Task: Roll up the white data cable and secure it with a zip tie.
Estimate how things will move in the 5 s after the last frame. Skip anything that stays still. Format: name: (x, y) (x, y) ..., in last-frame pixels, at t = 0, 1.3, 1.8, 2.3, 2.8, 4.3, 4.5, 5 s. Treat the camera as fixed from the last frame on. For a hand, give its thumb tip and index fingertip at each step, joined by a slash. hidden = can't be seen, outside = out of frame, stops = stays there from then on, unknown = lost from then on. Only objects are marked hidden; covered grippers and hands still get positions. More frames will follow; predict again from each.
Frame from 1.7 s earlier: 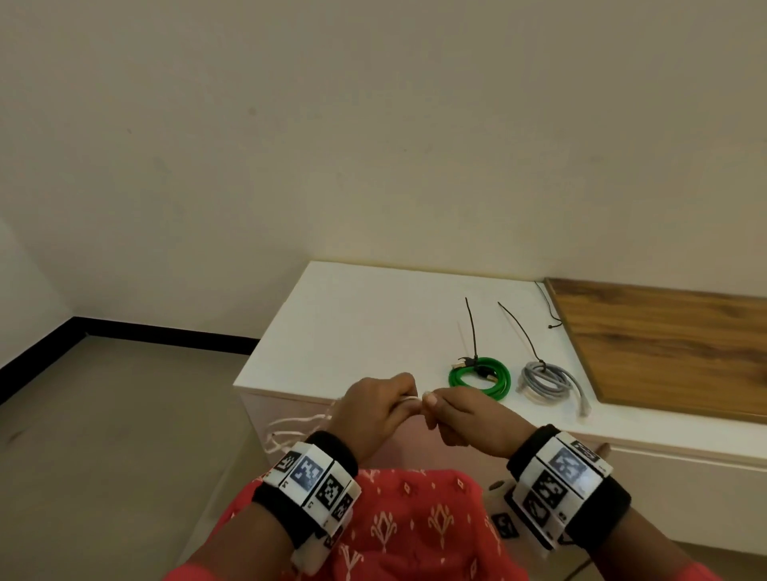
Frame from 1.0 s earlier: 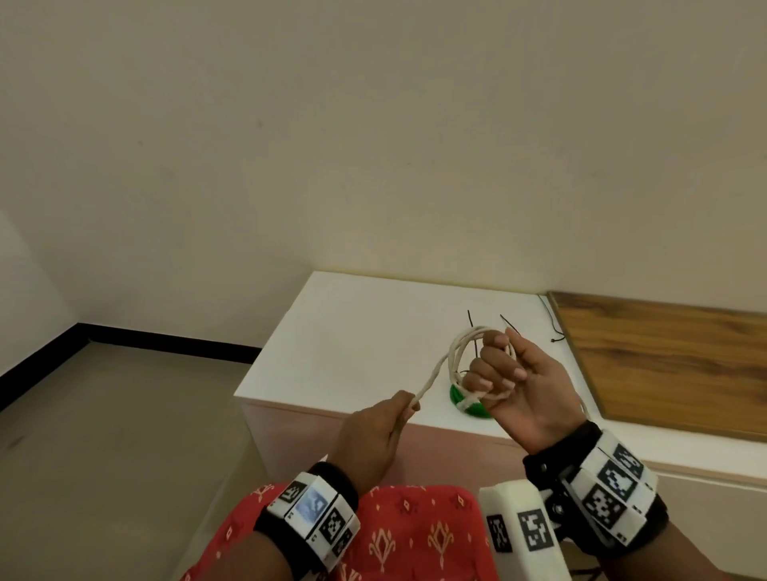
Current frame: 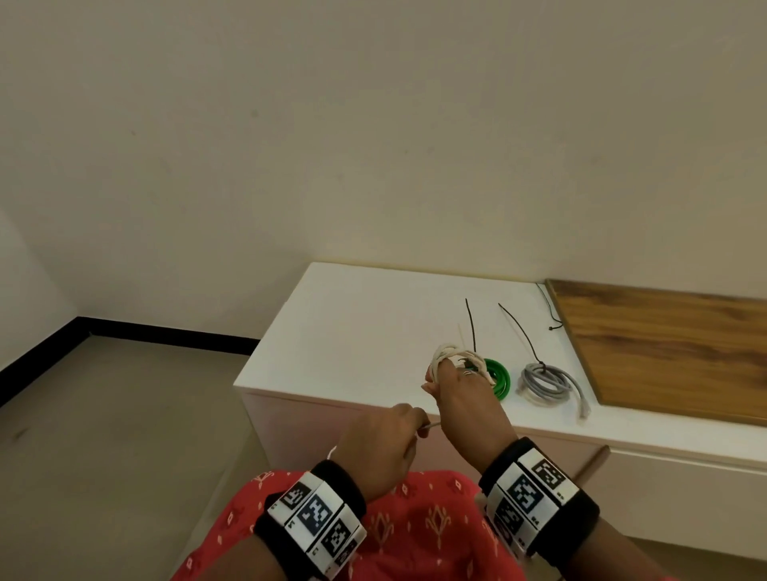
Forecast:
white data cable: (457, 362) (426, 365) (407, 368) (383, 401) (414, 389) (439, 345) (461, 335) (488, 334)
left hand: (412, 422)/(426, 416) (392, 381)/(395, 367) (345, 347)/(360, 357) (330, 329)/(354, 343) (358, 350)/(358, 350) (369, 368)/(378, 380) (386, 390)/(388, 401) (417, 421)/(404, 428)
right hand: (427, 395)/(436, 388) (425, 368)/(439, 392) (394, 387)/(415, 405) (366, 416)/(389, 447) (402, 388)/(431, 412) (470, 318)/(444, 325) (506, 308)/(502, 314) (537, 304)/(535, 306)

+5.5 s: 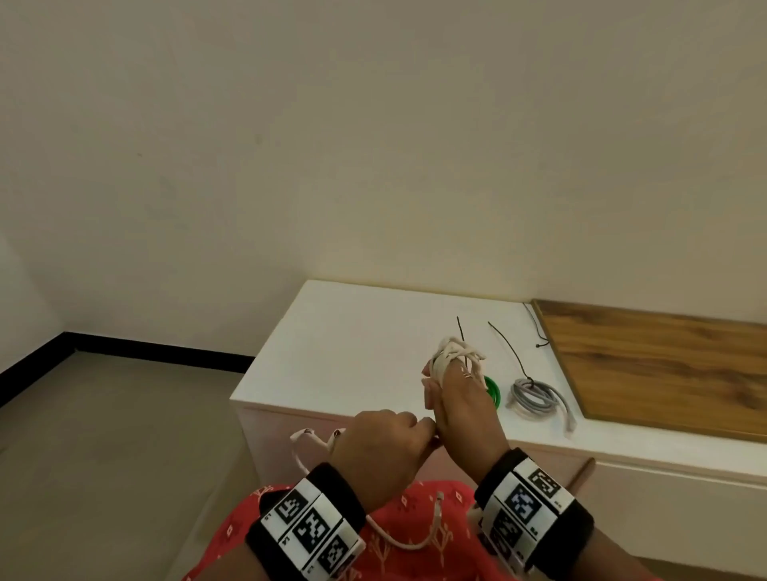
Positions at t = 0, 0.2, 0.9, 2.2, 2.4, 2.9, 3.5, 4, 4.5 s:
white data cable: (455, 358) (433, 389) (418, 402) (455, 351) (462, 354) (452, 361) (419, 429) (442, 382) (475, 361)
left hand: (435, 437)/(412, 446) (440, 441)/(406, 439) (410, 407)/(406, 416) (401, 412)/(417, 402) (418, 420)/(425, 423) (425, 446)/(454, 416) (414, 399)/(393, 397) (385, 430)/(386, 442) (428, 463)/(447, 430)
right hand: (426, 380)/(427, 387) (414, 404)/(424, 417) (408, 405)/(429, 425) (492, 321)/(481, 327) (488, 325)/(467, 328) (417, 384)/(423, 384) (405, 398)/(414, 439) (467, 331)/(466, 368) (502, 327)/(478, 334)

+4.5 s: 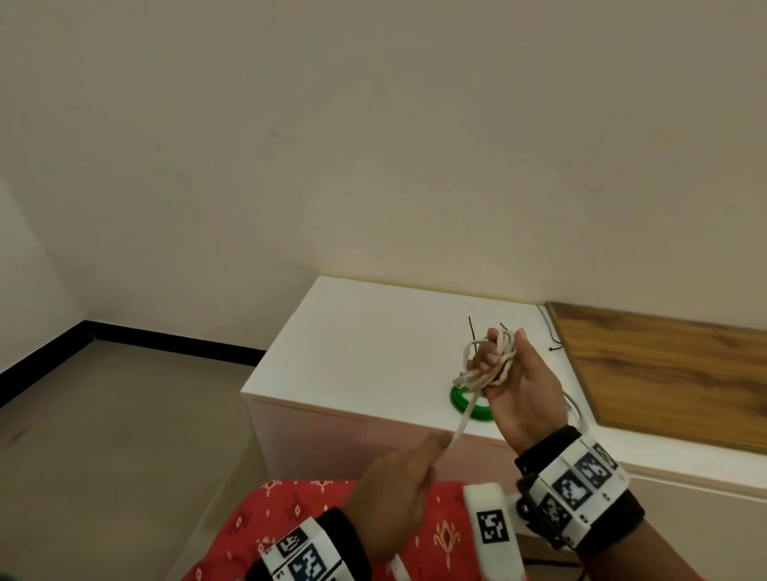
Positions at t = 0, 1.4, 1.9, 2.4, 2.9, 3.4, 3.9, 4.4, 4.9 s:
white data cable: (487, 362) (420, 415) (430, 405) (420, 406) (433, 417) (428, 422) (433, 422) (434, 400) (424, 371)
left hand: (436, 464)/(456, 431) (398, 364)/(402, 368) (420, 396)/(422, 389) (410, 398)/(416, 393) (425, 404)/(443, 415) (426, 404)/(446, 417) (412, 392)/(448, 416) (422, 376)/(435, 394) (409, 347)/(420, 361)
right hand: (516, 328)/(491, 334) (423, 380)/(428, 431) (441, 358)/(435, 410) (425, 360)/(426, 402) (444, 362)/(433, 399) (443, 371)/(436, 410) (448, 371)/(452, 412) (454, 358)/(428, 382) (559, 367)/(555, 365)

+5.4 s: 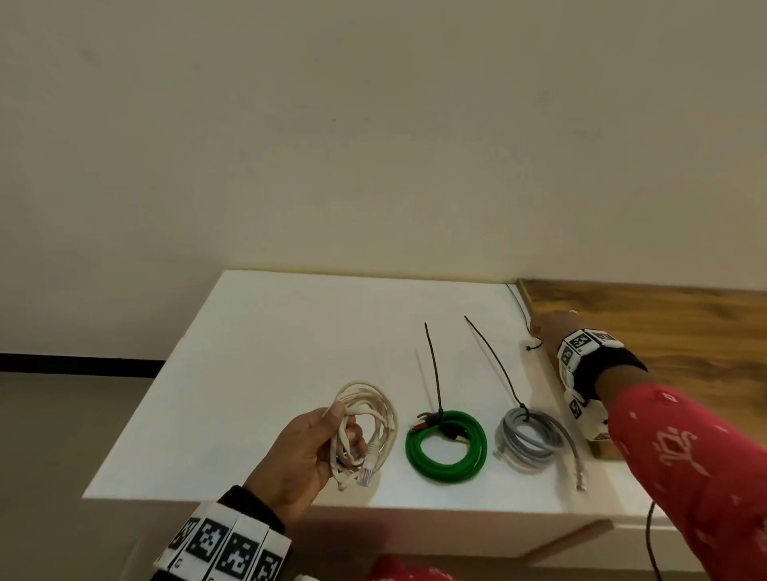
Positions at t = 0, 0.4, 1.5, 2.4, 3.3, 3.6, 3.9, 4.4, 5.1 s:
white data cable: (363, 434) (359, 426) (347, 516) (313, 526) (308, 534) (333, 547) (316, 533) (332, 556) (322, 550)
black zip tie: (525, 317) (521, 336) outside outside outside outside outside outside outside
left hand: (342, 402)/(358, 421) (338, 397)/(356, 412) (330, 501)/(355, 504) (312, 518)/(316, 549) (303, 531)/(309, 542) (327, 544)/(311, 521) (303, 527)/(281, 508) (328, 552)/(302, 523) (315, 546)/(291, 543)
right hand: (547, 334)/(533, 337) (518, 338)/(520, 339) (354, 523)/outside (340, 565)/outside (363, 562)/outside (342, 562)/outside (332, 568)/outside (342, 576)/outside (322, 571)/outside

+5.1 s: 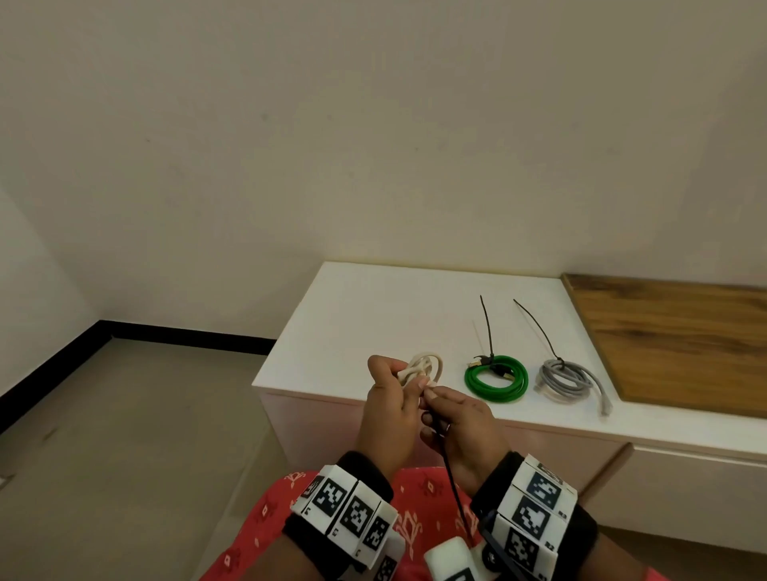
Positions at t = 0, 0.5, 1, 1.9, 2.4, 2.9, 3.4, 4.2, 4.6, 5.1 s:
white data cable: (423, 371) (436, 383) (417, 371) (388, 386) (395, 390) (408, 393) (416, 394) stops
black zip tie: (447, 462) (452, 453) (434, 450) (401, 436) (416, 446) (426, 434) (431, 439) stops
left hand: (419, 370)/(407, 365) (433, 383)/(427, 381) (409, 366)/(397, 354) (379, 364)/(380, 368) (382, 367)/(384, 370) (398, 369)/(396, 376) (412, 372)/(408, 378) stops
right hand: (420, 394)/(410, 394) (428, 406)/(428, 410) (415, 399)/(404, 380) (405, 410)/(393, 391) (394, 422)/(381, 428) (414, 386)/(429, 402) stops

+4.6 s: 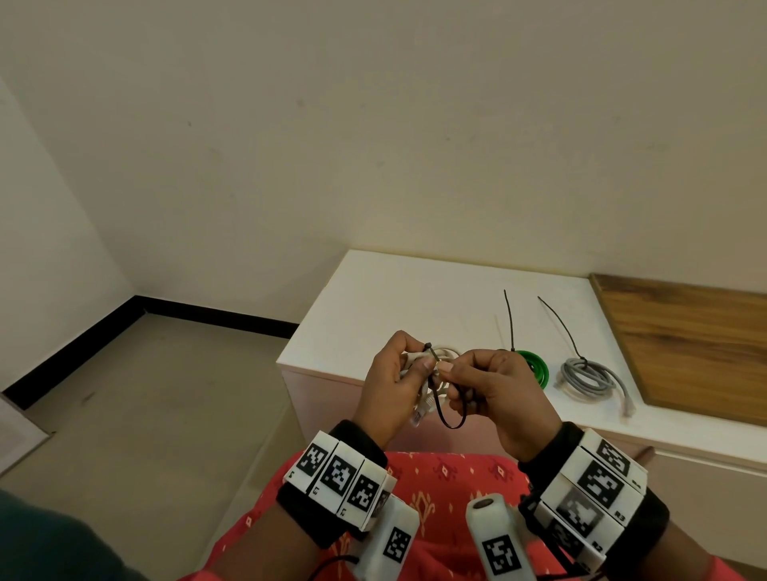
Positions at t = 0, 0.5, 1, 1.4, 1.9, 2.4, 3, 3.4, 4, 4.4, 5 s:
white data cable: (434, 377) (434, 379) (433, 380) (437, 380) (460, 408) (458, 411) (477, 429) (483, 422) (451, 421) (440, 398) (438, 379)
black zip tie: (446, 422) (446, 422) (446, 423) (449, 426) (468, 387) (456, 368) (494, 344) (495, 333) (455, 323) (432, 317) (418, 303)
left hand: (428, 355)/(426, 363) (431, 354)/(425, 364) (427, 356)/(426, 363) (444, 370)/(447, 380) (459, 398)/(456, 406) (456, 393)/(453, 396) (500, 420)/(490, 400) (489, 417)/(475, 413) (454, 386)/(448, 385) (450, 366)/(438, 377) (431, 344)/(428, 353)
right hand: (438, 364)/(446, 382) (438, 364)/(450, 384) (439, 365)/(449, 383) (441, 364)/(458, 357) (484, 325)/(487, 337) (451, 359)/(445, 365) (486, 342)/(487, 353) (486, 345)/(494, 347) (445, 355)/(452, 369) (449, 340)/(442, 333) (461, 357)/(445, 354)

